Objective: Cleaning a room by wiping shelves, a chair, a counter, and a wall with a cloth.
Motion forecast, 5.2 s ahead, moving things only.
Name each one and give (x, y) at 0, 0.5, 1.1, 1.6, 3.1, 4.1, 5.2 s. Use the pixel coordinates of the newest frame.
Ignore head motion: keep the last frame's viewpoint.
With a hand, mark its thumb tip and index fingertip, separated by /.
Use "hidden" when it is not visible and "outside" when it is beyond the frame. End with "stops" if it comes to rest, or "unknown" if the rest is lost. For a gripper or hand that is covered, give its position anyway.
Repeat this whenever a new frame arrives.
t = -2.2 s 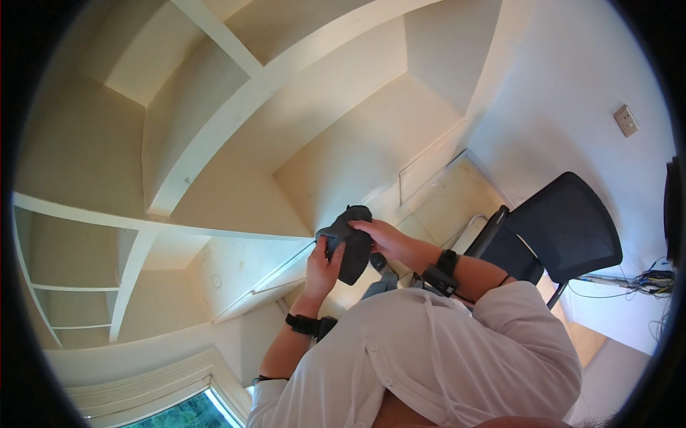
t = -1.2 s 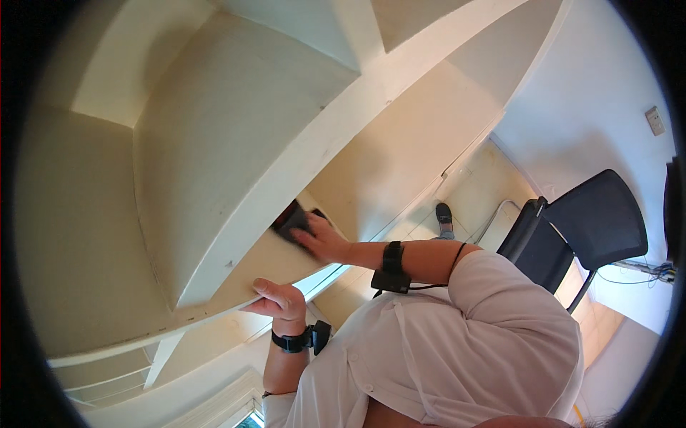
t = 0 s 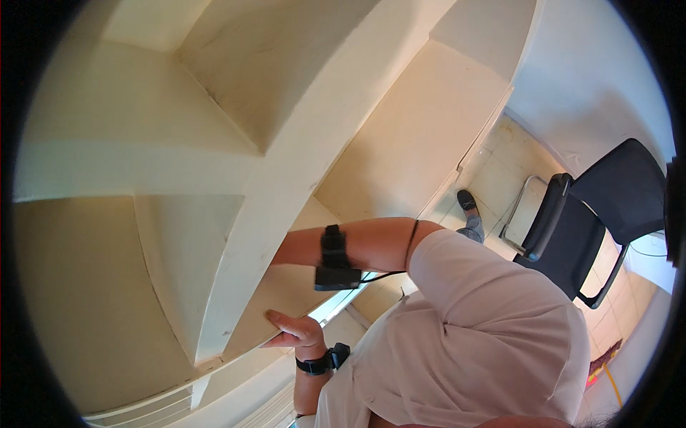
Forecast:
gray and pink cleaning cloth: (305, 215) (298, 210) (307, 170) (316, 132) (353, 122) (340, 207) (381, 213)
left hand: (272, 311)/(237, 320) (268, 314)/(236, 323) (269, 312)/(242, 319) (264, 316)/(240, 323) (276, 302)/(273, 305) (291, 297)/(282, 309) (298, 309)/(288, 309)
right hand: (210, 250)/(199, 230) (276, 215)/(283, 214) (252, 169)/(237, 162) (263, 152)/(266, 128) (328, 93)/(329, 102) (337, 207)/(320, 200) (394, 236)/(375, 240)

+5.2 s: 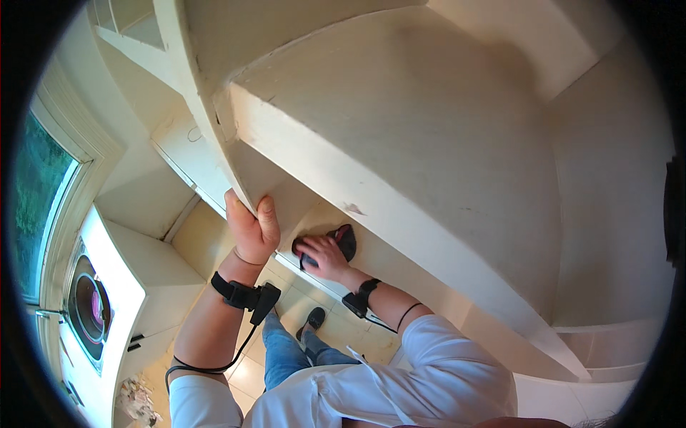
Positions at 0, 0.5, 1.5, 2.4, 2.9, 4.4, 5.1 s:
gray and pink cleaning cloth: (330, 245) (354, 244) (350, 270) (357, 222) (452, 290) (446, 323) (447, 326)
left hand: (269, 199)/(259, 180) (272, 190)/(256, 178) (311, 257)/(311, 229) (329, 265)/(315, 224) (329, 265)/(318, 221) (324, 261)/(315, 218) (387, 295)/(390, 274)
right hand: (308, 260)/(301, 241) (323, 258)/(323, 238) (320, 264)/(331, 250) (329, 219)/(340, 207) (446, 272)/(455, 272) (444, 306)/(455, 310) (453, 326)/(451, 322)

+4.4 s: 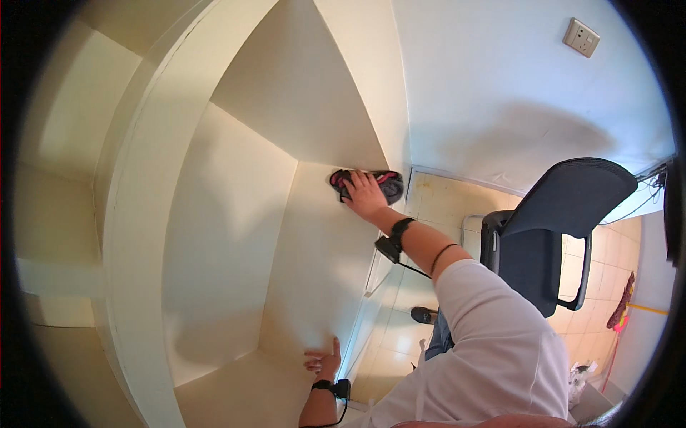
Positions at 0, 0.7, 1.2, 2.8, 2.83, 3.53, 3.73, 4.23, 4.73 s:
gray and pink cleaning cloth: (367, 185) (362, 201) (358, 195) (316, 149) (323, 151) (292, 132) (350, 145) (398, 85) (323, 5)
left hand: (340, 340)/(307, 353) (346, 286)/(328, 280) (335, 197)/(360, 173) (304, 128)/(308, 123) (307, 129)/(312, 123) (328, 117)/(322, 107) (339, 135)/(347, 136) (363, 69)/(345, 72) (343, 57)/(305, 33)
right hand: (344, 199)/(347, 179) (359, 196)/(358, 194) (367, 196)/(351, 165) (314, 44)/(299, 13) (310, 46)/(295, 16) (338, 89)/(330, 50) (388, 117)/(385, 96) (417, 57)/(383, 58) (310, 25)/outside

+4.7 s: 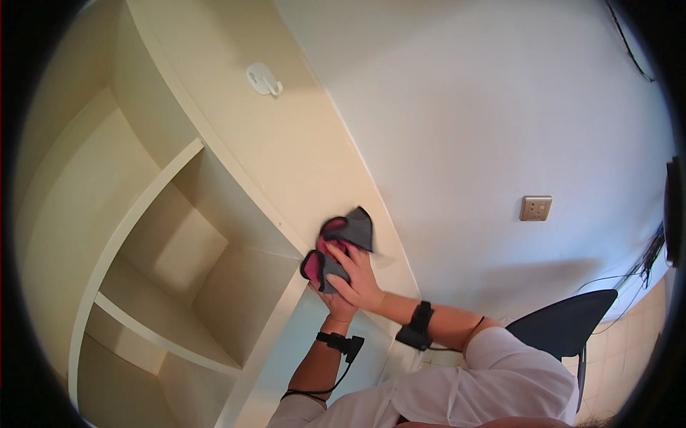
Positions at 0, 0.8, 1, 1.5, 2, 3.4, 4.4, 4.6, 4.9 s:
gray and pink cleaning cloth: (337, 248) (355, 220) (306, 149) (398, 282) (365, 242) (362, 262) (392, 322) (390, 332) (396, 332)
left hand: (351, 275)/(328, 258) (337, 279)/(327, 268) (335, 279)/(324, 265) (333, 274)/(336, 260) (331, 275)/(338, 262) (329, 279)/(332, 269) (330, 275)/(338, 267) (336, 307)/(328, 292) (353, 386)/(336, 371)
right hand: (326, 275)/(327, 242) (338, 238)/(344, 208) (295, 183)/(298, 146) (390, 269)/(398, 261) (351, 267)/(360, 243) (347, 286)/(357, 262) (382, 324)/(390, 316) (383, 335)/(390, 328) (400, 329)/(403, 327)

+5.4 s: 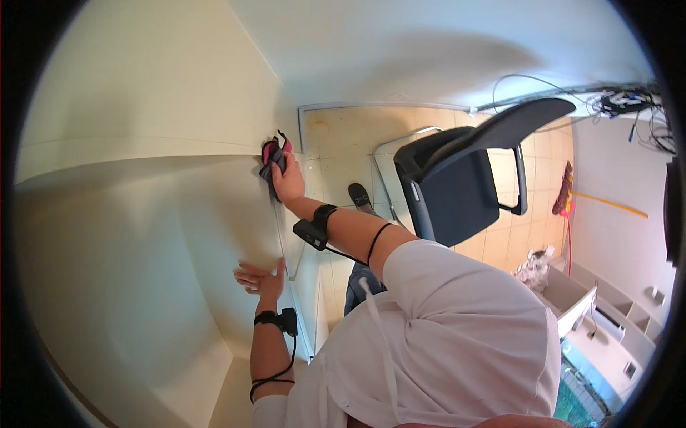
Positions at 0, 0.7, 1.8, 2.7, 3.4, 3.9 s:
gray and pink cleaning cloth: (274, 160) (279, 177) (322, 282) (501, 135) (482, 96) (541, 89)
left hand: (283, 260)/(240, 265) (283, 253)/(238, 257) (266, 240)/(230, 245) (401, 140)/(388, 111) (441, 133)/(435, 116) (488, 97)/(477, 85)
right hand: (273, 165)/(283, 154) (277, 189)/(286, 180) (312, 282)/(314, 276) (485, 156)/(494, 144) (475, 110)/(485, 97) (529, 90)/(536, 87)

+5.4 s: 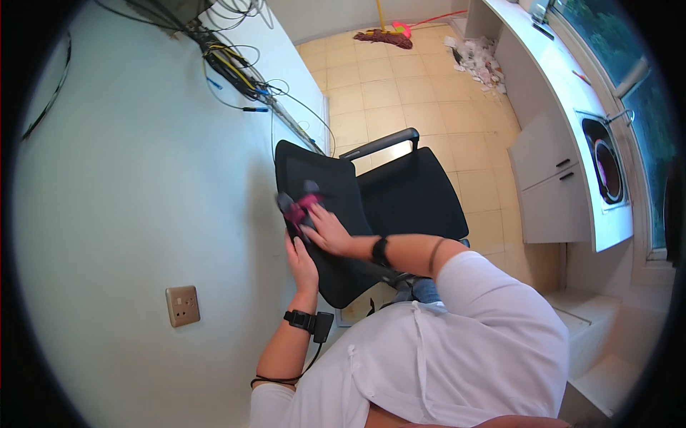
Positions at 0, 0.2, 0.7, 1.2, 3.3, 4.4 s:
gray and pink cleaning cloth: (301, 209) (297, 160) (372, 256) (299, 205) (352, 168) (370, 182)
left hand: (296, 238)/(290, 227) (302, 236)/(289, 226) (309, 242)/(287, 227) (302, 239)/(286, 225) (298, 254)/(276, 245) (297, 260)/(268, 273)
right hand: (305, 230)/(308, 206) (289, 175)/(300, 161) (359, 263)/(366, 255) (296, 229)/(301, 213) (342, 170)/(348, 173) (368, 201)/(365, 193)

